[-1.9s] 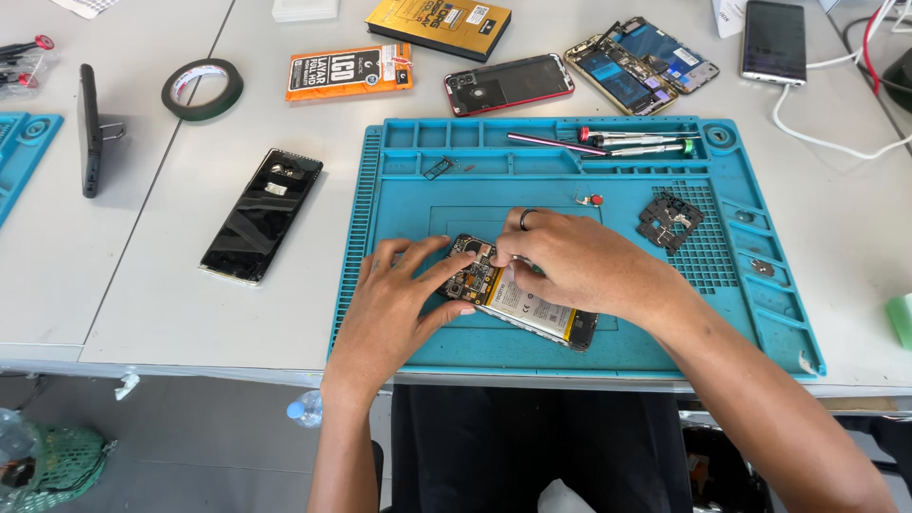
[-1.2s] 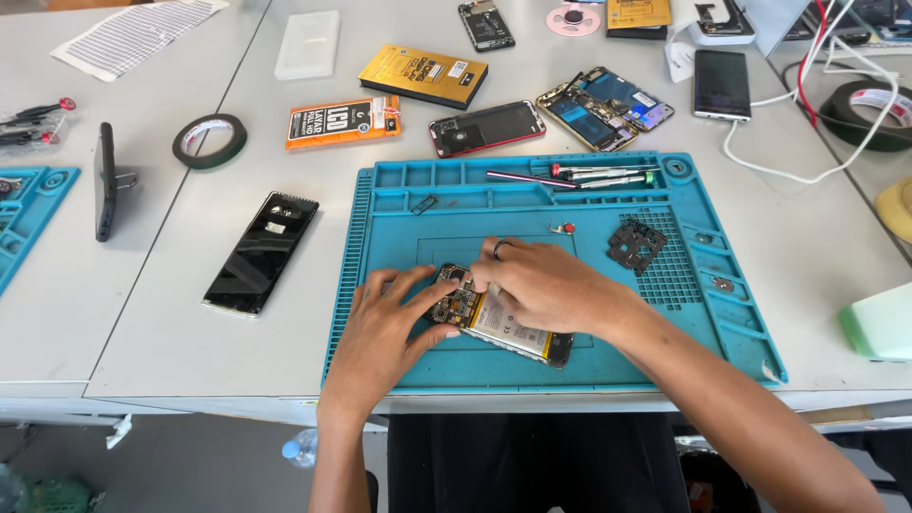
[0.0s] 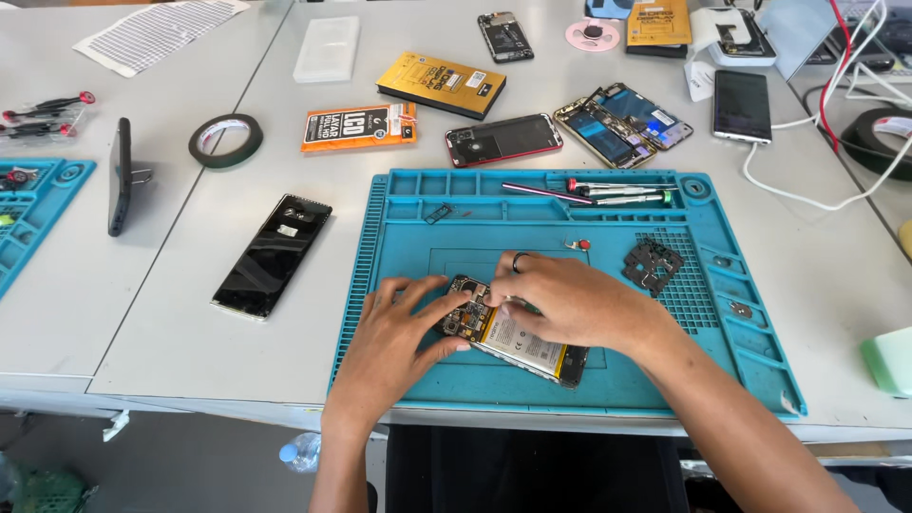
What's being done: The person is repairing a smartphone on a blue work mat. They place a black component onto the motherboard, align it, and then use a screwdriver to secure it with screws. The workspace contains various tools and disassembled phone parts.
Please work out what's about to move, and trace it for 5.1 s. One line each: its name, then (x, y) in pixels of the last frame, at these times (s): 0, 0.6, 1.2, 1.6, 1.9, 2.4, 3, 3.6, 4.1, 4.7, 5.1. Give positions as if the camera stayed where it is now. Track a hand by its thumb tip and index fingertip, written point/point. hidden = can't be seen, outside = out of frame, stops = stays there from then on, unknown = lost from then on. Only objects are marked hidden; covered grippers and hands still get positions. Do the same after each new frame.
black motherboard cover: (653, 265) (653, 265) (653, 265) (653, 265) (653, 265) (653, 265) (649, 267) (618, 267) (605, 265) (617, 270) (619, 271)
left hand: (467, 345)/(468, 293) (508, 363)/(485, 264) (503, 372)/(471, 286) (463, 374)/(454, 310) (473, 383)/(446, 326) (464, 384)/(452, 316) (470, 368)/(459, 301) (471, 370)/(462, 305) (465, 369)/(461, 300) (468, 369)/(459, 303) (467, 371)/(462, 337)
right hand: (509, 309)/(495, 312) (498, 340)/(507, 328) (509, 359)/(482, 318) (506, 346)/(482, 314) (485, 349)/(480, 327) (486, 333)/(470, 321) (641, 292)/(641, 235) (598, 267)/(595, 219) (579, 267)/(578, 219) (596, 282)/(615, 242) (599, 273)/(614, 249)

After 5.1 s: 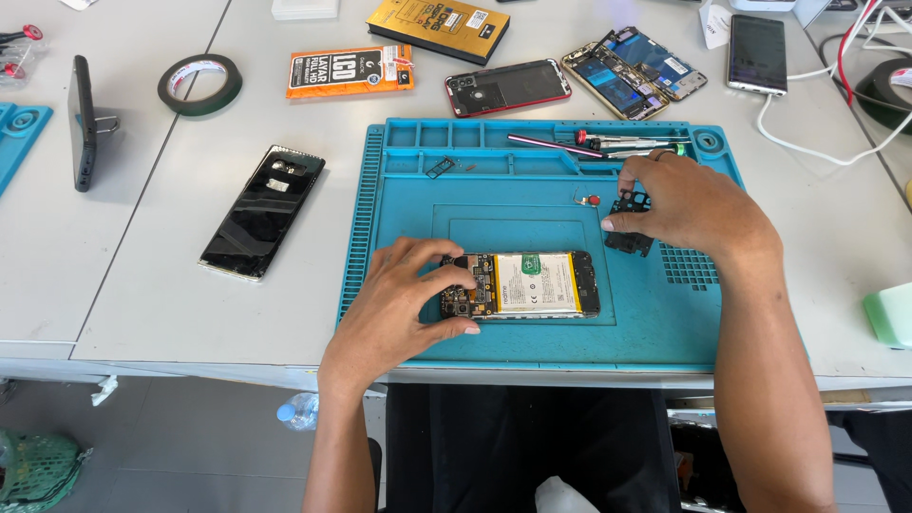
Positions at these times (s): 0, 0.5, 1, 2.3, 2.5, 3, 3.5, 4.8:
black motherboard cover: (630, 224) (624, 212) (607, 207) (478, 277) (446, 267) (466, 285) stops
left hand: (475, 327)/(469, 293) (501, 343)/(465, 291) (504, 342)/(468, 294) (462, 320)/(449, 265) (441, 288)/(427, 254) (455, 298)/(459, 253) (452, 312)/(462, 253) (443, 304)/(461, 259)
right hand: (609, 226)/(624, 200) (599, 203)/(612, 201) (587, 191)/(594, 188) (489, 289)/(493, 291) (479, 312)/(461, 301) (482, 289)/(474, 255) (475, 278)/(476, 251) (481, 306)/(483, 263)

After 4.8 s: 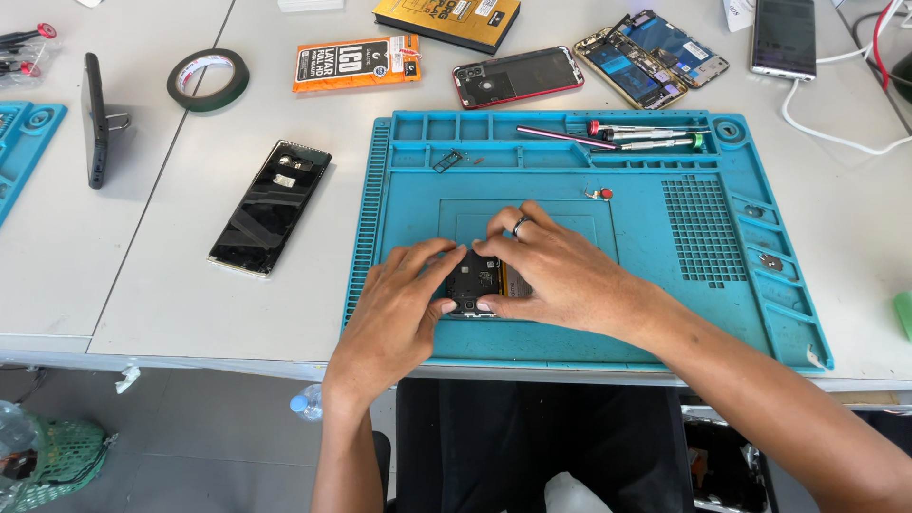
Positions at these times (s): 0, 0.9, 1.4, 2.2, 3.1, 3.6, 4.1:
black motherboard cover: (475, 279) (473, 284) (477, 281) (481, 248) (478, 261) (479, 262) (484, 255)
left hand: (447, 301)/(465, 255) (447, 301)/(465, 274) (445, 301)/(461, 288) (435, 314)/(458, 316) (423, 356)/(452, 308) (427, 330)/(450, 309) (422, 334)/(463, 306)
right hand: (485, 304)/(488, 259) (479, 322)/(478, 277) (482, 320)/(475, 280) (497, 292)/(480, 243) (495, 311)/(472, 257) (495, 310)/(473, 254) (499, 300)/(479, 247)

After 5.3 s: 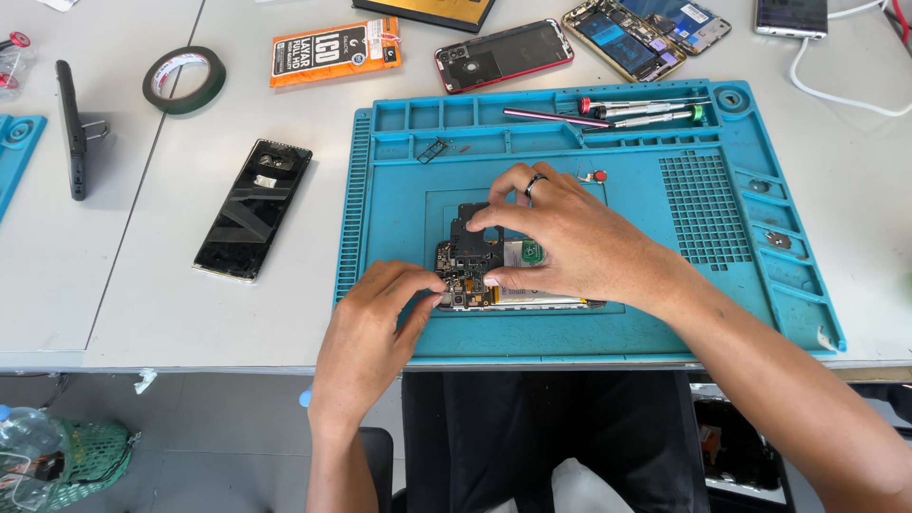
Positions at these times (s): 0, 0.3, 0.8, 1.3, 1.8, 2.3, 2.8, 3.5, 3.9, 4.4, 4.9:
black motherboard cover: (477, 238) (478, 239) (469, 258) (459, 275) (459, 274) (461, 288) (463, 294) stops
left hand: (436, 298)/(440, 288) (440, 308)/(451, 301) (429, 326)/(437, 303) (420, 314)/(421, 312) (459, 313)/(435, 270) (458, 319)/(461, 273) (454, 321)/(461, 281) (445, 322)/(462, 283) (443, 314)/(454, 288) (422, 320)/(449, 292) (421, 327)/(449, 299)
right hand: (493, 283)/(472, 229) (494, 284)/(471, 230) (485, 307)/(462, 252) (474, 323)/(452, 272) (476, 304)/(457, 274) (482, 309)/(464, 280) (489, 320)/(467, 291) (487, 324)/(467, 284) (487, 319)/(466, 298) (487, 315)/(465, 291) (486, 315)/(461, 262)

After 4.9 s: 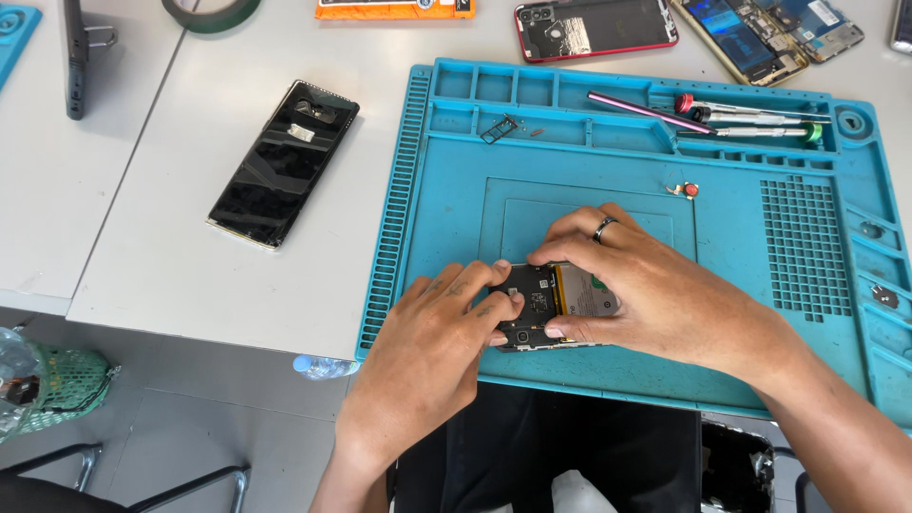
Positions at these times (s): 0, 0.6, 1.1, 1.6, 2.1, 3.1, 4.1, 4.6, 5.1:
black motherboard cover: (524, 305) (526, 308) (527, 308) (446, 250) (443, 245) (443, 245) (443, 245) (456, 243) (450, 231)
small red fingerprint sensor with flex cable: (685, 190) (688, 192) (690, 193) (622, 231) (543, 289) (553, 276) (565, 278) (569, 281) (560, 290)
left hand: (470, 336)/(509, 310) (484, 341)/(542, 284) (527, 350)/(546, 282) (451, 263)/(439, 201) (546, 297)/(540, 281) (528, 293)/(536, 275) (532, 294)/(541, 280) (486, 282)/(495, 258) (505, 292)/(512, 265)
right hand: (551, 337)/(528, 269) (613, 240)/(606, 192) (694, 203)/(678, 188) (631, 238)/(615, 233) (552, 299)/(554, 288) (570, 278)/(549, 277) (569, 277)/(544, 273) (569, 294)/(553, 276) (568, 288)/(559, 281)

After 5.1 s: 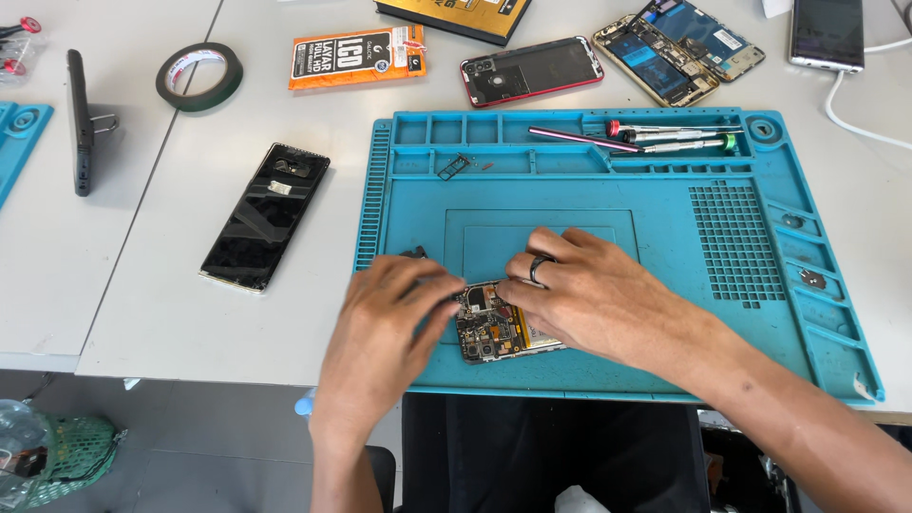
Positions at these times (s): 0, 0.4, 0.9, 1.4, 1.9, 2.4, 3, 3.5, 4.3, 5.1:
black motherboard cover: (412, 259) (416, 288) (415, 283) (492, 317) stops
small red fingerprint sensor with flex cable: (497, 298) (500, 325) (500, 325) (500, 325) (500, 325) (501, 318) hidden hidden hidden hidden
left hand: (459, 307)/(463, 283) (430, 324)/(417, 261) (429, 323)/(406, 231) (505, 365)/(497, 305) (494, 364)/(489, 319) (494, 364)/(488, 323) (487, 367)/(488, 343) (472, 353)/(484, 338) (479, 359)/(485, 341) (475, 362)/(483, 327)
right hand: (521, 299)/(511, 293) (527, 281)/(516, 275) (528, 286)/(520, 281) (538, 273)/(524, 271) (534, 283)/(519, 277) (519, 323)/(501, 314) (518, 339)/(506, 321) (510, 355)/(502, 326) (508, 347)/(501, 319) (510, 349)/(490, 321)

